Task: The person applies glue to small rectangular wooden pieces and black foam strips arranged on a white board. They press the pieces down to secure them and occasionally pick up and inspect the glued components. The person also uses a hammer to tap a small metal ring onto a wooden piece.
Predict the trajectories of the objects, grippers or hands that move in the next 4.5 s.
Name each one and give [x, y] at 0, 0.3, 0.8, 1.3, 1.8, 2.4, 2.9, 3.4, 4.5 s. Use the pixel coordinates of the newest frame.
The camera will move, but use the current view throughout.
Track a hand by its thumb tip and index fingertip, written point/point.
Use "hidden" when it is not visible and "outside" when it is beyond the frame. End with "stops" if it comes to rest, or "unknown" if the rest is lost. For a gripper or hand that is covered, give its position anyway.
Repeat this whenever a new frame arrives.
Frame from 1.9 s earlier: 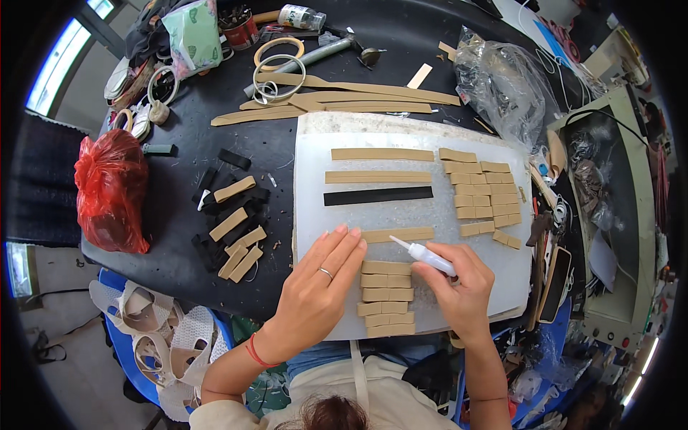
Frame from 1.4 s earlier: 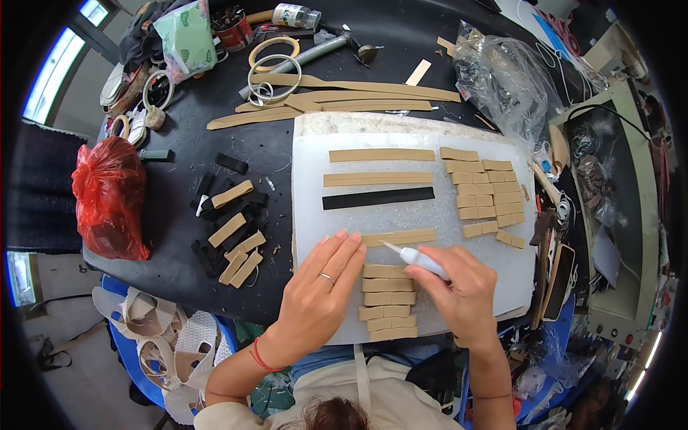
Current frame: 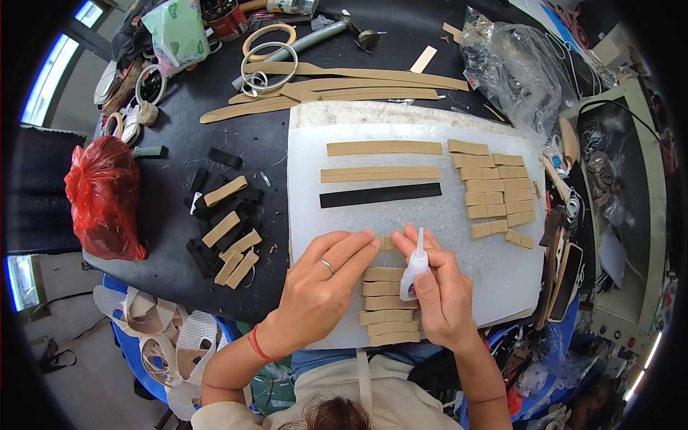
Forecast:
small white glue bottle: [415, 271] [402, 274] [399, 259] [451, 256] [422, 238] [468, 245] [456, 255] [420, 254] [412, 248]
tan strip: [387, 242] [383, 245] [385, 241] [393, 266] stops
black strip: [381, 195] [381, 195] [381, 195] [387, 193] [387, 221] [384, 220] [389, 223] [388, 223] [380, 222]
left hand: [354, 263]/[375, 242] [357, 275]/[373, 240] [359, 274]/[383, 243] [336, 239]/[368, 207] [340, 260]/[364, 228] [318, 267]/[329, 225] [353, 283]/[362, 242] [353, 242]/[372, 224] [357, 257]/[385, 223]
right hand: [414, 273]/[414, 253] [397, 275]/[404, 258] [400, 266]/[405, 250] [445, 262]/[448, 250] [411, 250]/[427, 227] [460, 254]/[465, 236] [454, 262]/[454, 240] [422, 254]/[416, 234] [408, 251]/[412, 239]

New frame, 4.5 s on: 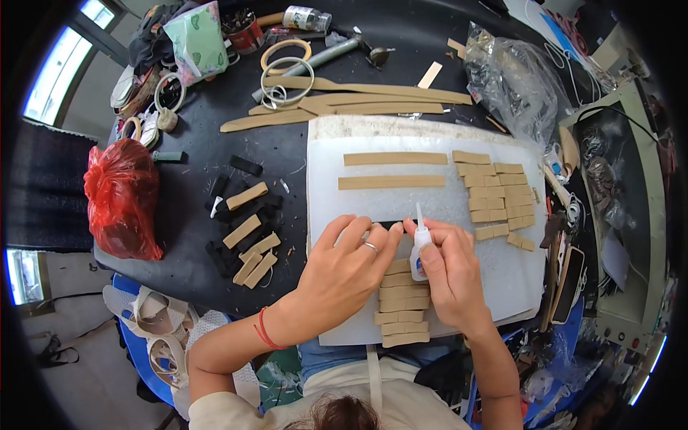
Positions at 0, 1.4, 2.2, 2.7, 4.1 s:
small white glue bottle: [420, 249] [443, 221] [451, 225] [428, 229] [418, 227]
black strip: [391, 226] [402, 250] stops
tan strip: [391, 182] [400, 205] [393, 207] [397, 205] [391, 208]
left hand: [370, 258]/[396, 227] [357, 249]/[381, 217] [352, 264]/[353, 223] [366, 227]/[382, 207] [367, 242]/[392, 210]
right hand: [417, 252]/[421, 242] [431, 233]/[444, 215] [445, 232]/[451, 212] [432, 230]/[422, 218] [417, 229]/[418, 222]

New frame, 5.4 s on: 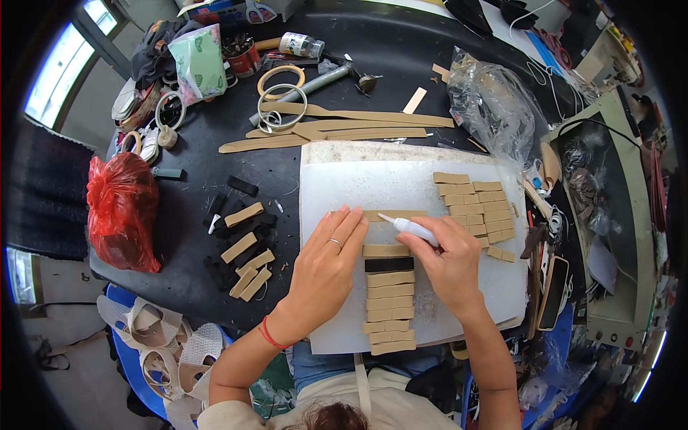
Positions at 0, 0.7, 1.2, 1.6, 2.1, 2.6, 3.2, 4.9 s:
small white glue bottle: [413, 229] [431, 226] [416, 235] [411, 238] [405, 236] [388, 236] [384, 214] hidden
left hand: [343, 251]/[361, 221] [335, 257]/[338, 222] [367, 256]/[379, 220] [356, 233]/[374, 214] [356, 234]/[377, 216] [347, 245]/[372, 223] [345, 241]/[371, 216] [134, 269]/[134, 269]
right hand: [404, 238]/[414, 223] [426, 239]/[438, 221] [416, 236]/[414, 215] [419, 234]/[405, 222] [408, 236]/[402, 224] [395, 237]/[400, 228] [388, 221]/[389, 219] [304, 313]/[299, 290]

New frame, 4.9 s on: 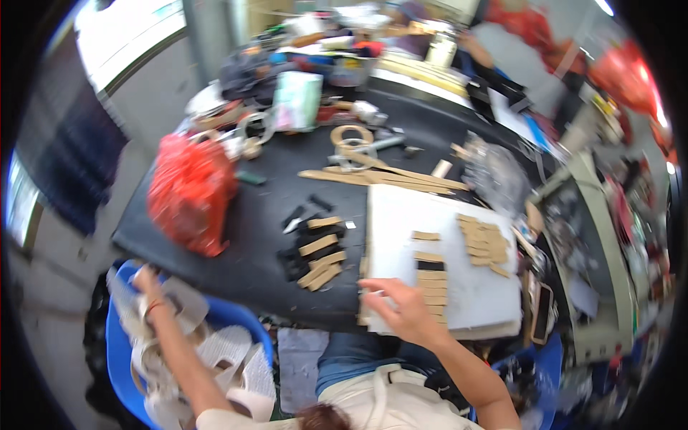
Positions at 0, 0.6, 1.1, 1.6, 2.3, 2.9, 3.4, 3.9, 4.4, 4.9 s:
small white glue bottle: hidden hidden hidden [266, 166] [136, 279] [123, 285] [199, 279] [301, 267] [348, 288] [335, 200]
white glue cap: [291, 226] [291, 226] [291, 226] [291, 226] [291, 226] [291, 226] [301, 238] [314, 254] hidden hidden
smartphone in pale case: [542, 313] [542, 313] [542, 313] [548, 299] [552, 283] hidden hidden hidden hidden hidden
left hand: [146, 262]/[146, 263] [132, 242]/[132, 242] unknown
right hand: [369, 300]/[365, 283] [416, 305]/[423, 284] [545, 280]/[550, 278] [529, 315]/[549, 302] [554, 298]/[562, 278] [404, 246]/[396, 230] [284, 228]/[279, 216] [314, 259]/[309, 249] [352, 283]/[371, 282] [368, 207]/[374, 193]

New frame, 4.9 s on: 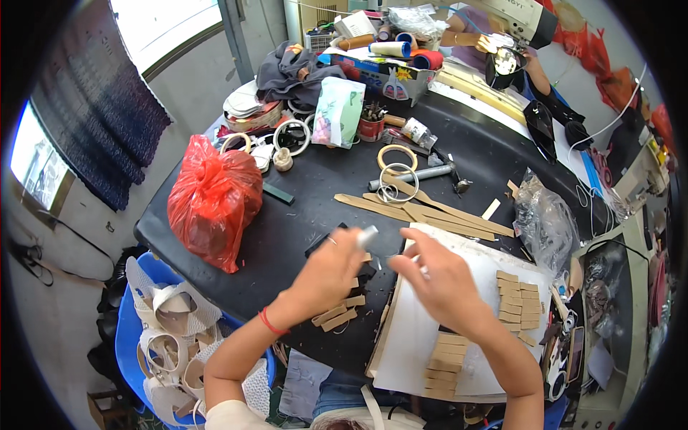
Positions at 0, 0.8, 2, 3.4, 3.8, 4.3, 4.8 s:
small white glue bottle: [364, 236] [358, 101] [366, 103] stops
red plastic bag: [214, 201] [214, 201] [214, 201] [214, 201] [214, 201] [193, 186] [188, 207]
small gold metal buckle: hidden hidden hidden [474, 361] [484, 354] stops
left hand: [358, 252]/[362, 236] [359, 95]/[355, 86] [323, 218]/[326, 199] [465, 369]/[474, 351] [353, 210]/[353, 200] [172, 185]/[156, 163] [184, 221]/[170, 198]
right hand: [395, 260]/[406, 241] [468, 320]/[467, 296] [537, 365]/[544, 360] [477, 358]/[477, 352] [489, 360]/[491, 349] stops

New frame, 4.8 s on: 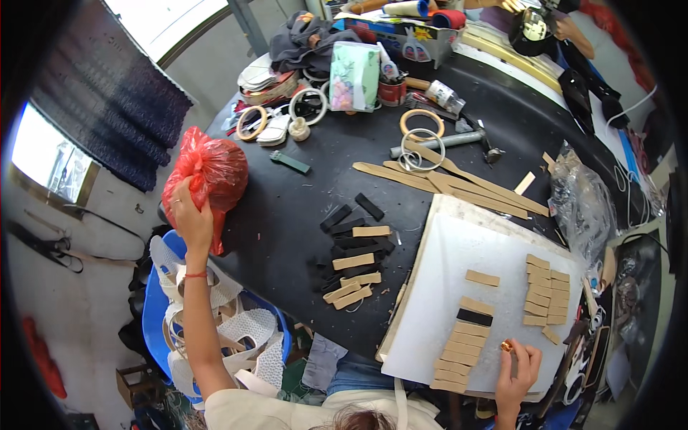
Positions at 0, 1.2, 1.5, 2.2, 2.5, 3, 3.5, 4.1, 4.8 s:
red plastic bag: [210, 181] [177, 169] [210, 173] [224, 179] stops
wooden-handled claw hammer: [571, 355] [571, 355] [571, 355] [571, 355] [571, 355] [574, 348] [595, 340] [581, 333] [557, 305]
metal hole punch: hidden hidden hidden hidden hidden hidden [400, 241] [453, 253] [490, 259]
left hand: [206, 195]/[190, 174] [168, 193]/[169, 191] [202, 211]/[180, 195] [388, 299]/[394, 280] [377, 284]/[382, 255] [387, 273]/[384, 238] [393, 257]/[398, 244] [458, 260]/[461, 241] [485, 272]/[491, 261]
right hand: [508, 356]/[515, 343] [512, 349]/[517, 339] [514, 355]/[520, 341] [507, 354]/[520, 336] [569, 370]/[576, 364] [567, 365]/[570, 361] [577, 362]/[576, 356] [563, 358]/[560, 356] [548, 337]/[553, 330]

